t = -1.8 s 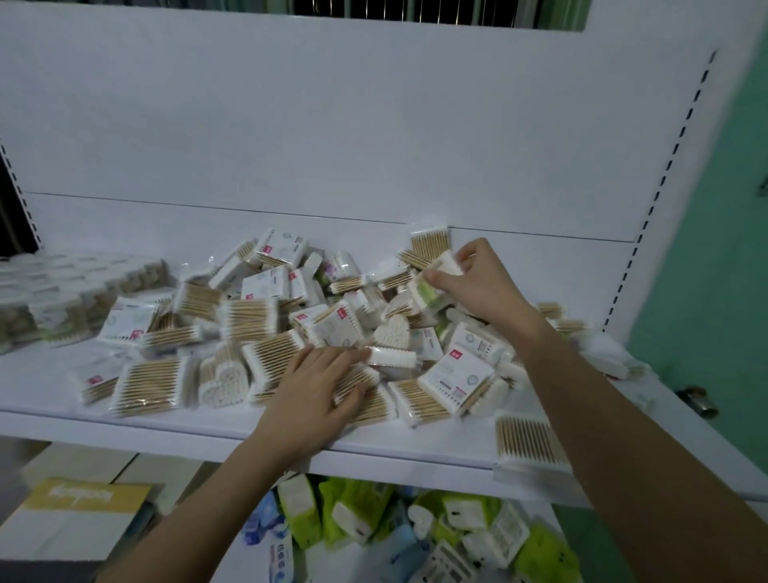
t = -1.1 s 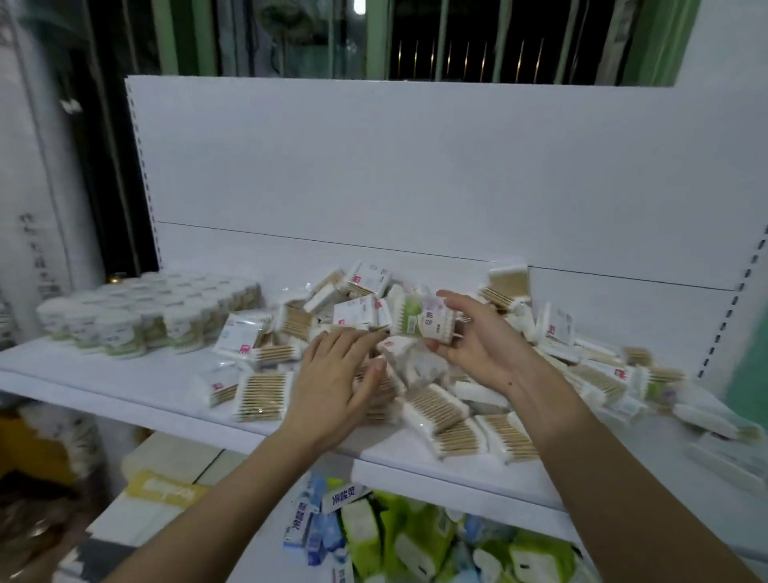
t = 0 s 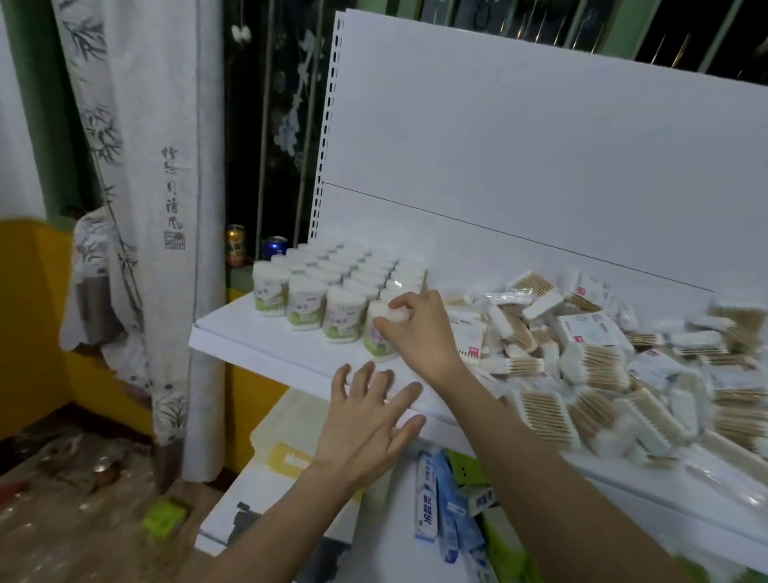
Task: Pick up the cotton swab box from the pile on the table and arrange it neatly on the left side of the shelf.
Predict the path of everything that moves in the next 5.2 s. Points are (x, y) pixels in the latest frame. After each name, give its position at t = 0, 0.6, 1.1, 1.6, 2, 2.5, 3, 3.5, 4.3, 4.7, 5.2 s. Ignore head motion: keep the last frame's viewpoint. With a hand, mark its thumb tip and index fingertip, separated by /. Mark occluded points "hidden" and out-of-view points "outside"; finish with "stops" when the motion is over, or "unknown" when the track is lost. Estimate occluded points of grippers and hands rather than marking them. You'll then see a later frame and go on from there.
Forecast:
heart-shaped cotton swab box with green label: outside outside outside outside outside outside outside outside (717, 322) (703, 330) (704, 330)
left hand: (413, 416)/(406, 394) (416, 415)/(408, 396) (574, 378)/(573, 355) (733, 392)/(728, 363) (712, 393)/(698, 359) outside (754, 405)/outside outside (727, 325)/(727, 297) (713, 333)/(718, 305) (719, 331)/(717, 301)
right hand: (373, 320)/(388, 308) (408, 318)/(421, 302) (638, 375)/(640, 401) outside outside outside outside outside (764, 361)/(755, 359) (736, 353)/(729, 328) (743, 351)/(725, 346)

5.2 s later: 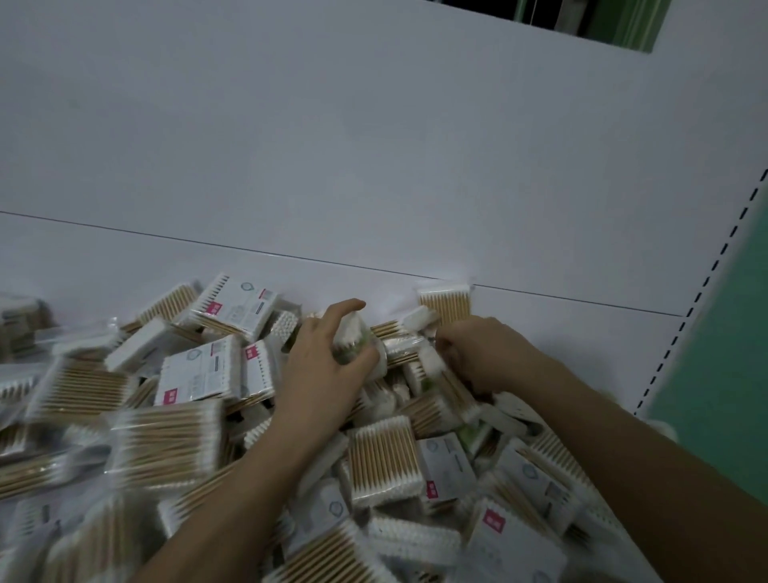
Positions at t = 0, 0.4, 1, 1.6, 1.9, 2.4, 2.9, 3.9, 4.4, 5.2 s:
heart-shaped cotton swab box with green label: (356, 341) (362, 331) (292, 371) (255, 417) (255, 417) (255, 417) (255, 417) (255, 417) (255, 415) (253, 411)
heart-shaped cotton swab box with green label: (442, 375) (444, 356) (405, 374) (234, 352) outside outside (48, 321) (47, 325) (54, 322) (54, 322)
left hand: (375, 339)/(368, 296) (384, 331)/(358, 294) (316, 377)/(315, 347) (116, 416)/(143, 355) outside outside outside outside outside (80, 532)/(120, 485)
right hand: (448, 350)/(436, 345) (443, 368)/(442, 340) (414, 355)/(401, 337) (235, 322)/(235, 323) outside/(11, 325) outside (23, 306)/(89, 283) (30, 325)/(67, 303) outside (219, 438)/(254, 363)

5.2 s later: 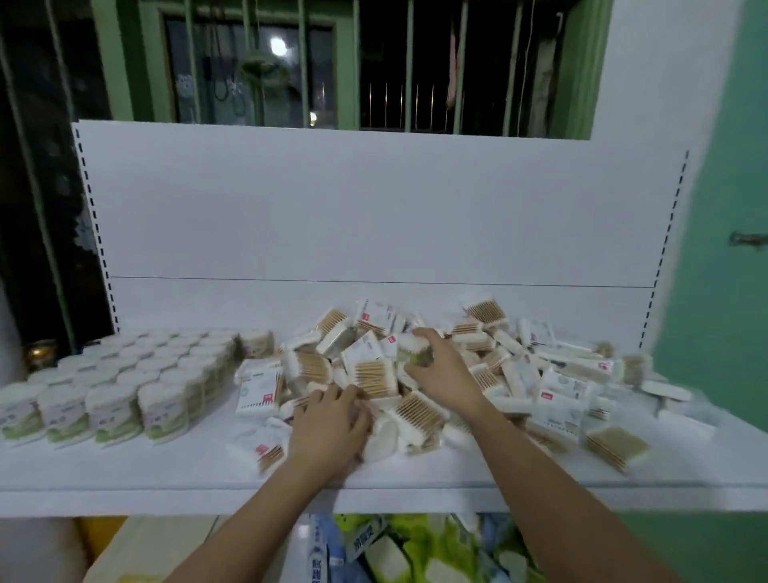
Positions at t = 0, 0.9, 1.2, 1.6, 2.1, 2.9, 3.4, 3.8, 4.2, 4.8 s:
heart-shaped cotton swab box with green label: (414, 356) (304, 322) (274, 320) (251, 333) (247, 360) (248, 352) stops
flat cotton swab packet with white and pink label: (259, 392) (259, 392) (273, 380) (291, 385) (295, 386) (302, 386) (272, 386) stops
clear packet of wooden cotton swabs: (314, 455) (314, 455) (314, 455) (314, 455) (314, 455) (314, 455) (315, 463) (320, 440) stops
left hand: (364, 404)/(363, 394) (252, 398)/(241, 369) (284, 375)/(254, 342) (296, 376)/(278, 351) (296, 387)/(282, 353) (291, 375)/(280, 354) (266, 380)/(272, 382) (285, 418)/(288, 415) (435, 426)/(424, 418) (556, 373)/(554, 363)
right hand: (407, 366)/(411, 332) (289, 319)/(303, 308) (259, 321)/(288, 302) (245, 338)/(255, 306) (246, 366)/(243, 339) (244, 323)/(252, 308) (297, 481)/(297, 437) (319, 441)/(322, 415) (480, 424)/(493, 448) (609, 380)/(608, 387)

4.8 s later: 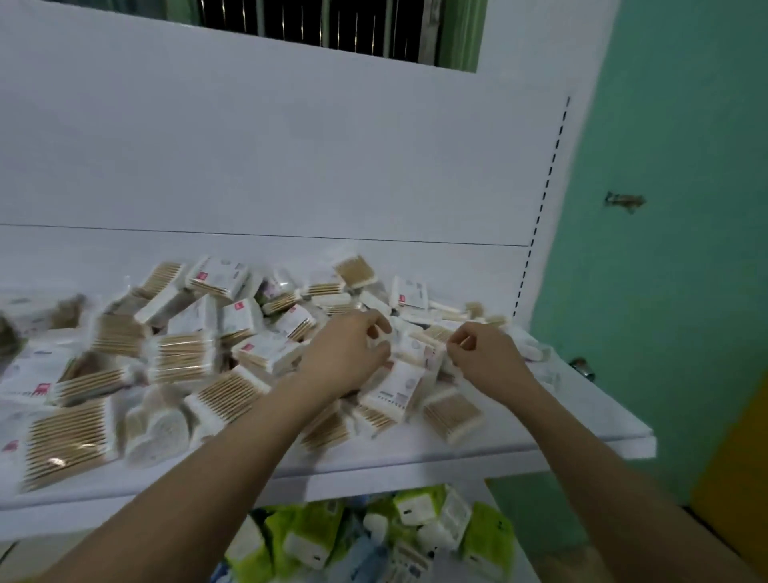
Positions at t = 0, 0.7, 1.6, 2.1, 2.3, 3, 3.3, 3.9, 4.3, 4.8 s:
heart-shaped cotton swab box with green label: (491, 330) (492, 331) (462, 296) (227, 337) (113, 351) outside outside (0, 341) stops
flat cotton swab packet with white and pink label: (36, 371) (36, 371) (36, 371) (36, 371) (36, 371) (49, 365) (70, 358) hidden hidden hidden
left hand: (389, 340)/(391, 328) (477, 295)/(480, 288) (425, 299)/(406, 303) (117, 413)/(101, 426) outside (62, 372)/(41, 335) (86, 371)/(55, 328) (74, 385)/(68, 343) (20, 357)/(55, 329) (126, 328)/(149, 332)
right hand: (451, 345)/(449, 353) (497, 335)/(492, 311) (469, 274)/(462, 267) (222, 296)/(203, 298) (113, 311)/(98, 297) outside outside/(16, 287) outside/(5, 315) outside (197, 295)/(222, 320)

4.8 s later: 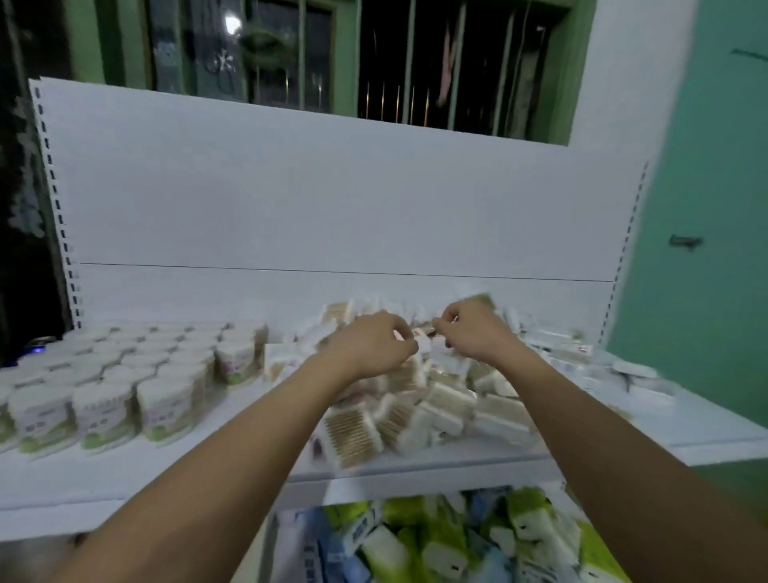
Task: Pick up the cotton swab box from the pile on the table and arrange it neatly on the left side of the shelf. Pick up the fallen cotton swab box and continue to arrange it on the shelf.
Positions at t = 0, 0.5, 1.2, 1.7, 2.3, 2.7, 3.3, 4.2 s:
heart-shaped cotton swab box with green label: hidden (581, 338) (581, 338) (585, 336) (600, 316) (639, 330) (509, 449) (241, 370)
left hand: (414, 341)/(415, 345) (608, 370)/(599, 370) (548, 317)/(540, 304) (566, 333)/(554, 333) (559, 297)/(551, 296) (629, 484)/(594, 463) (520, 467)/(466, 426) (253, 437)/(246, 399)
right hand: (434, 319)/(447, 338) (618, 370)/(619, 381) (602, 322)/(591, 315) (573, 327)/(580, 323) (592, 308)/(587, 297) (620, 334)/(618, 306) (513, 439)/(456, 432) (230, 376)/(234, 344)

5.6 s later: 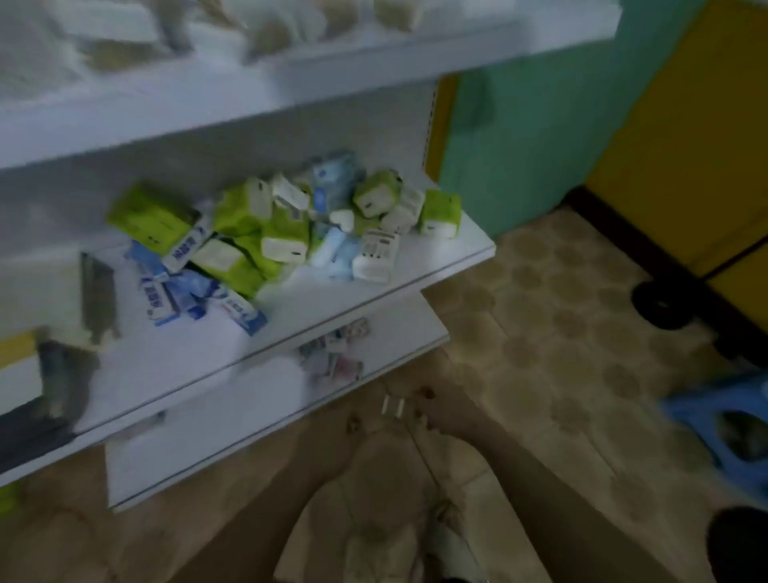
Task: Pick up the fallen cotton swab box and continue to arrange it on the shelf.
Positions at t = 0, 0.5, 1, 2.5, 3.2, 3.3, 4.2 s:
flat cotton swab packet with white and pink label: (394, 408) (394, 408) (397, 403) outside outside outside hidden
left hand: (363, 426)/(358, 431) (392, 457)/(392, 455) (391, 403)/(391, 402) outside outside outside outside
right hand: (415, 399)/(417, 410) (440, 462)/(439, 466) (403, 407)/(401, 404) outside outside outside outside

